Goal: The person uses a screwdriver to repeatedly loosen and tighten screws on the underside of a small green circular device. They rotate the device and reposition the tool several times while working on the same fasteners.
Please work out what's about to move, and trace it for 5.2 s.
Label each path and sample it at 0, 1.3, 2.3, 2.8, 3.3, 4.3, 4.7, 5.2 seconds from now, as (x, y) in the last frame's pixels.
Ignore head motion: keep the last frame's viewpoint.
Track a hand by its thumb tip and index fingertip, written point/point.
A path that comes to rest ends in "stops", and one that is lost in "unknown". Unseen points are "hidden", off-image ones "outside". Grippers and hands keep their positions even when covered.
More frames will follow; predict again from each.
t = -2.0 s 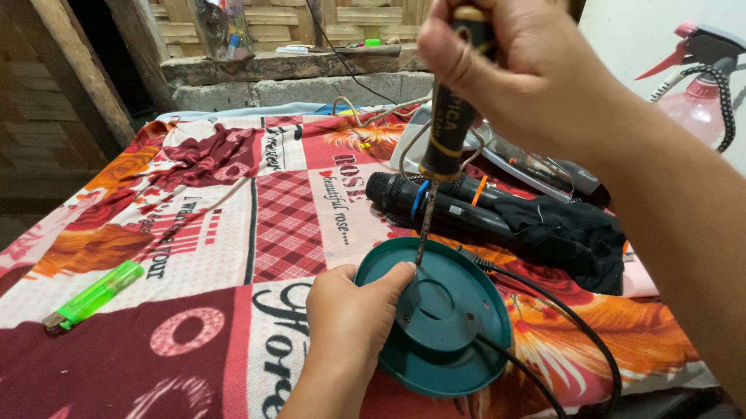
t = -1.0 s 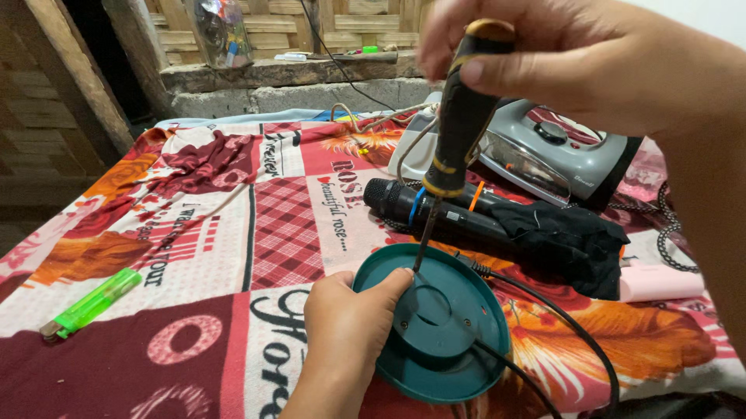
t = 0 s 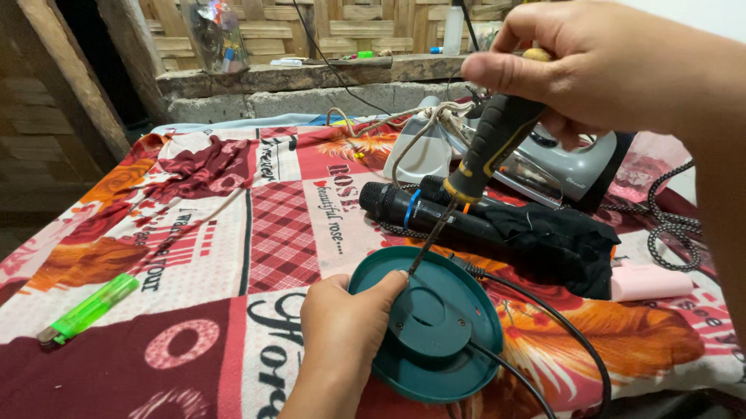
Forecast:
black and yellow screwdriver: (472, 176) (507, 181) (484, 176) (487, 179) (460, 172) (466, 171) (447, 172) (450, 170)
right hand: (485, 91)/(478, 80) (493, 106)/(508, 66) (459, 123)/(493, 52) (485, 144)/(490, 67) (455, 151)/(439, 93) (447, 38)/(428, 42) (463, 62)/(432, 30) (433, 79)/(470, 60)

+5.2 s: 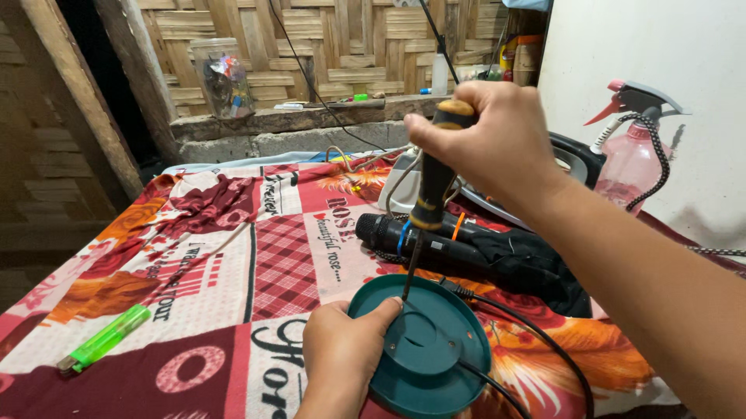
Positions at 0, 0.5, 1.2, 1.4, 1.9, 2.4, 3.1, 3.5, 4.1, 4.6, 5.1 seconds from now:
green round kettle base with black cord: (420, 346) (422, 347) (427, 348) (423, 350) (421, 351) (434, 348) (435, 343) (461, 289) (482, 244) (458, 224) (406, 278)
black and yellow screwdriver: (430, 203) (434, 207) (424, 204) (440, 208) (418, 210) (468, 190) (637, 190) (598, 240) hidden hidden (548, 249)
left hand: (397, 297)/(384, 319) (399, 300)/(384, 321) (402, 304)/(386, 326) (397, 306)/(373, 334) (396, 306)/(379, 332) (410, 304)/(382, 329) (432, 296)/(397, 313) (448, 232)/(430, 246) (458, 278)/(448, 248) (356, 207)/(429, 226) (381, 269)/(386, 255)
right hand: (411, 129)/(443, 112) (413, 123)/(405, 125) (406, 130)/(399, 122) (423, 120)/(433, 117) (384, 129)/(385, 131) (448, 94)/(447, 96) (684, 159)/(685, 168) (610, 180)/(602, 190) (505, 245)/(485, 213) (487, 251)/(464, 205) (450, 266)/(460, 235)

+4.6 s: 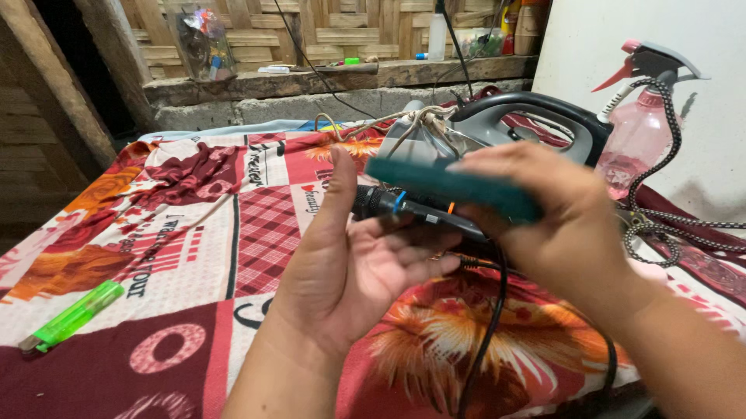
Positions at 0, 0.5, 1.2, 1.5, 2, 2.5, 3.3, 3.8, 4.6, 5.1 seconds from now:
green round kettle base with black cord: (455, 190) (396, 250) (409, 252) (412, 256) (415, 260) (418, 258) (417, 239) (417, 238) (417, 243) (417, 234)
left hand: (337, 168)/(422, 192) (368, 241)/(374, 226) (395, 250)/(394, 230) (367, 229)/(390, 225) (367, 236)/(394, 234) (378, 234)/(386, 225) (428, 253)/(394, 228) (412, 238)/(357, 202) (378, 240)/(383, 226) (423, 241)/(334, 216)
right hand: (486, 220)/(462, 168) (445, 238)/(456, 204) (445, 238)/(429, 209) (454, 239)/(432, 235) (454, 241)/(439, 235) (451, 246)/(435, 230) (451, 237)/(438, 204) (469, 229)/(442, 225) (454, 233)/(456, 222) (453, 220)/(467, 195)

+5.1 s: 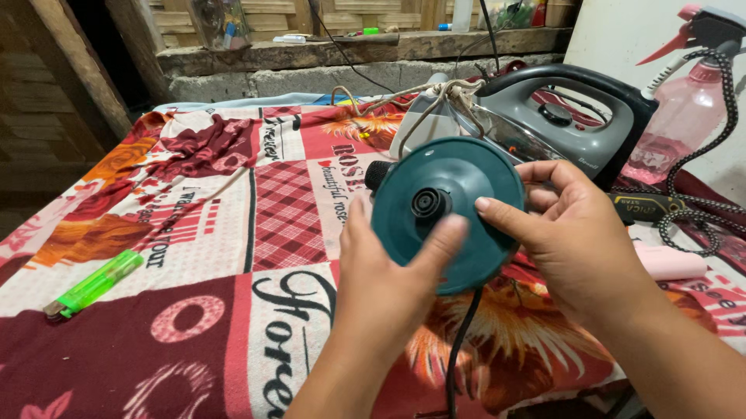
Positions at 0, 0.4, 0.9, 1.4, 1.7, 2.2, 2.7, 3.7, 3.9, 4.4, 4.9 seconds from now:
green round kettle base with black cord: (446, 215) (416, 227) (419, 236) (412, 232) (411, 233) (412, 233) (410, 234) (404, 232) stops
black and yellow screwdriver: (614, 205) (612, 201) (610, 199) (559, 152) (549, 151) (547, 151) (548, 149) (540, 169) (536, 156) (540, 157) (540, 134)
left hand: (455, 223)/(356, 193) (411, 218)/(416, 211) (420, 245)/(411, 218) (416, 243)/(404, 214) (416, 246)/(404, 216) (419, 244)/(410, 217) (424, 250)/(422, 232) (419, 255)/(416, 234) stops
right hand: (487, 201)/(502, 175) (534, 180)/(516, 172) (639, 222)/(648, 191) (619, 160)/(611, 121) (599, 162)/(593, 121) (602, 161)/(594, 115) (615, 115)/(613, 113) (578, 150)/(600, 147) (567, 155)/(594, 138) (557, 124)/(603, 150) (565, 141)/(587, 70)

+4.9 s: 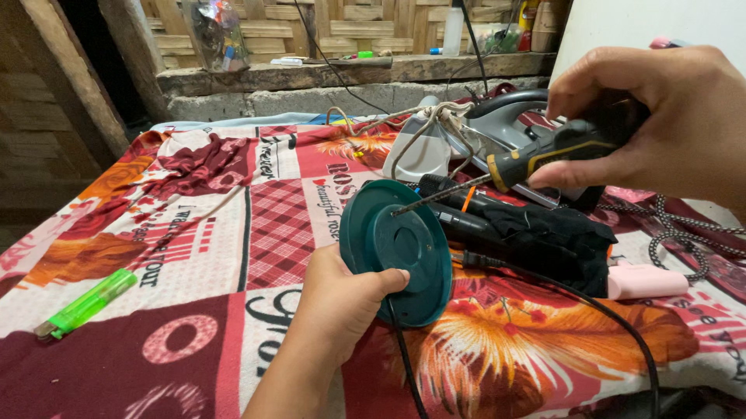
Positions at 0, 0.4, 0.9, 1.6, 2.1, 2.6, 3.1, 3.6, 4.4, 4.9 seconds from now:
black and yellow screwdriver: (516, 164) (521, 173) (516, 168) (496, 152) (498, 149) (499, 154) (503, 163) (525, 180) (515, 199) (515, 201)
left hand: (406, 276)/(402, 254) (408, 272)/(405, 251) (403, 275)/(400, 252) (401, 273)/(397, 253) (408, 276)/(400, 254) (398, 261)/(400, 249) (375, 237)/(392, 248) stops
right hand: (540, 169)/(557, 107) (544, 111)/(567, 141) (558, 187)/(555, 133) (572, 130)/(563, 82) (571, 128)/(562, 83) (578, 131)/(571, 86) (592, 160)/(594, 113) (613, 136)/(602, 113) (599, 160)/(588, 132) (599, 165)/(587, 137)

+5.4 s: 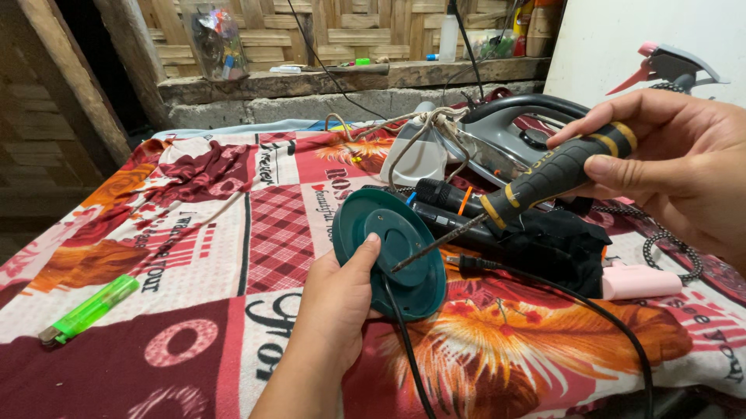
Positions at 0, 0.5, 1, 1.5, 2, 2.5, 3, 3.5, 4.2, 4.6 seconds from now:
black and yellow screwdriver: (511, 201) (509, 202) (502, 205) (502, 202) (498, 212) (507, 207) (506, 205) (508, 206) (507, 206) (543, 170)
right hand: (592, 163)/(582, 135) (592, 165)/(581, 137) (582, 175)/(572, 148) (578, 182)/(563, 144) (557, 204)/(566, 177) (561, 178)/(563, 153) (563, 180)/(556, 147) (567, 186)/(560, 152) (581, 182)/(560, 142) (629, 116)/(616, 109)

